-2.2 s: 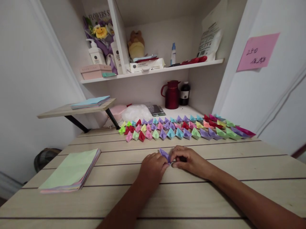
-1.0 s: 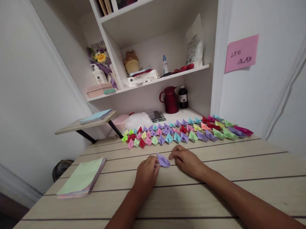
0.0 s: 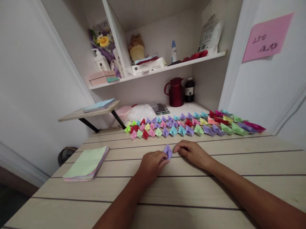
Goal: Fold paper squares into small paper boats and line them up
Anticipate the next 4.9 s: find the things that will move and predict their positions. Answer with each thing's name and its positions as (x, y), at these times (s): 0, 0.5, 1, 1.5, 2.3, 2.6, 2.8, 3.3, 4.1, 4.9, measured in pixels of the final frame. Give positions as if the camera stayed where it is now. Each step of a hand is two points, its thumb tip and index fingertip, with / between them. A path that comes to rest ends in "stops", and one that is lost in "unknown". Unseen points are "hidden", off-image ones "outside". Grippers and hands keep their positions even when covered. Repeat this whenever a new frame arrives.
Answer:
purple paper boat: (168, 152) (129, 137) (125, 143) (128, 143) (128, 143) (127, 142) (128, 143) (128, 138) stops
left hand: (169, 163)/(169, 162) (129, 141)/(132, 142) (126, 146)/(127, 147) (124, 151)/(122, 143) (123, 149)/(124, 149) (128, 149)/(126, 144) (127, 148)/(127, 148) (125, 143)/(125, 143) (129, 144)/(124, 137) (129, 145)/(129, 139)

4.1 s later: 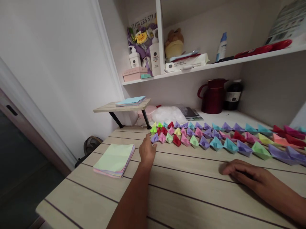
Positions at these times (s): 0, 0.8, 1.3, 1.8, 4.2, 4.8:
light green paper square: (115, 158) (115, 158) (115, 158) (115, 158) (119, 156) (125, 133)
left hand: (155, 145)/(151, 136) (156, 147)/(155, 140) (154, 148)/(152, 138) (144, 164)/(148, 160) (121, 169)/(123, 162) (117, 136)/(119, 133)
right hand: (229, 174)/(224, 177) (230, 174)/(225, 177) (228, 173)/(223, 176) (229, 175)/(222, 174) (229, 174)/(224, 169) (224, 176)/(215, 168)

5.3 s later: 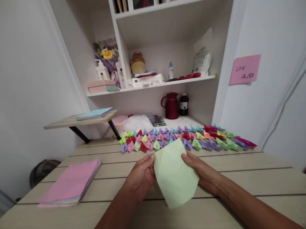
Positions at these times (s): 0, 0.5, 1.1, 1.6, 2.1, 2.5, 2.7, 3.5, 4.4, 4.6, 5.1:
light green paper square: (175, 173) (172, 169) (160, 174) (170, 169) (170, 170) (172, 180) (173, 173) (170, 169) (163, 175) (176, 175) (171, 167)
left hand: (156, 155)/(158, 155) (159, 162)/(158, 153) (155, 161)/(157, 158) (167, 168)/(162, 153) (167, 167)/(169, 164) (172, 174)/(173, 172) (170, 173)/(170, 165) (164, 170)/(164, 169) (160, 164)/(162, 163) (157, 161)/(167, 164) (165, 167)/(170, 168)
right hand: (182, 155)/(174, 147) (179, 160)/(172, 151) (174, 164)/(169, 161) (173, 164)/(173, 166) (172, 167)/(174, 163) (176, 164)/(181, 163) (178, 158)/(184, 158) (180, 156)/(180, 153) (172, 182)/(163, 161) (180, 170)/(176, 167) (170, 174)/(169, 179)

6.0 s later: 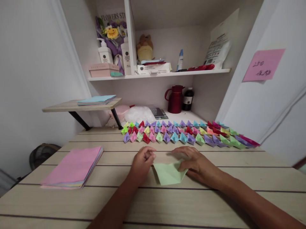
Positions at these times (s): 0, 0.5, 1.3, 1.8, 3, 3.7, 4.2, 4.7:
light green paper square: (170, 173) (175, 171) (175, 170) (174, 170) (176, 161) (191, 170) (199, 184) (193, 176)
left hand: (154, 156)/(155, 153) (168, 180)/(173, 180) (168, 180)/(177, 181) (167, 180)/(177, 181) (170, 162)/(173, 162) (170, 163)/(172, 168) (185, 195)/(192, 189) (184, 197)/(188, 180)
right hand: (182, 169)/(180, 173) (185, 170)/(180, 168) (180, 159)/(181, 157) (178, 164)/(175, 158) (183, 148)/(178, 150) (183, 154)/(182, 158) (185, 168)/(183, 171) (187, 156)/(179, 155)

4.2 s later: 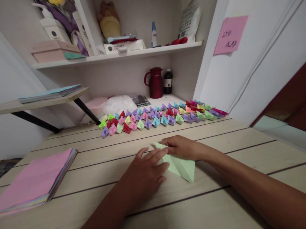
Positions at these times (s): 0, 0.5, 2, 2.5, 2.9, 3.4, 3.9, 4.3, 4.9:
light green paper square: (178, 163) (172, 156) (153, 151) (152, 150) (151, 152) (152, 155) (151, 139) (150, 140) (146, 141)
left hand: (164, 177)/(171, 169) (164, 179)/(168, 161) (154, 172)/(158, 151) (155, 169)/(160, 158) (149, 178)/(159, 163) (154, 164)/(153, 146) (143, 152)/(135, 138) (143, 148)/(140, 146) (138, 145)/(140, 151)
right hand: (165, 151)/(164, 154) (164, 138)/(158, 139) (159, 147)/(165, 146) (158, 147)/(155, 141) (156, 150)/(153, 147) (153, 153)/(152, 149) (152, 137)/(157, 141) (151, 139)/(156, 143) (155, 141)/(152, 128)

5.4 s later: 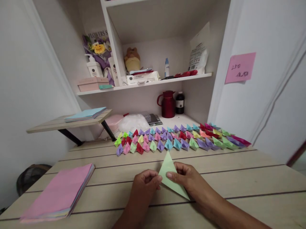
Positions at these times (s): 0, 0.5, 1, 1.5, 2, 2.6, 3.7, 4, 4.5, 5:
light green paper square: (171, 174) (167, 190) (165, 197) (171, 177) (167, 175) (167, 175) (172, 185) (168, 181) (176, 186) (172, 197)
left hand: (162, 176)/(160, 182) (164, 178)/(160, 182) (154, 169)/(161, 177) (162, 174)/(162, 179) (157, 172)/(158, 182) (158, 170)/(165, 177) (162, 173)/(163, 181) (159, 172)/(161, 176) (166, 180)/(168, 174) (158, 182)/(168, 179)
right hand: (167, 175)/(168, 176) (162, 191)/(168, 193) (162, 200)/(168, 200) (166, 176)/(165, 174) (173, 163)/(170, 174) (171, 169)/(164, 168) (172, 177)/(166, 159) (169, 181)/(164, 164) (170, 184)/(172, 176) (184, 191)/(176, 187)

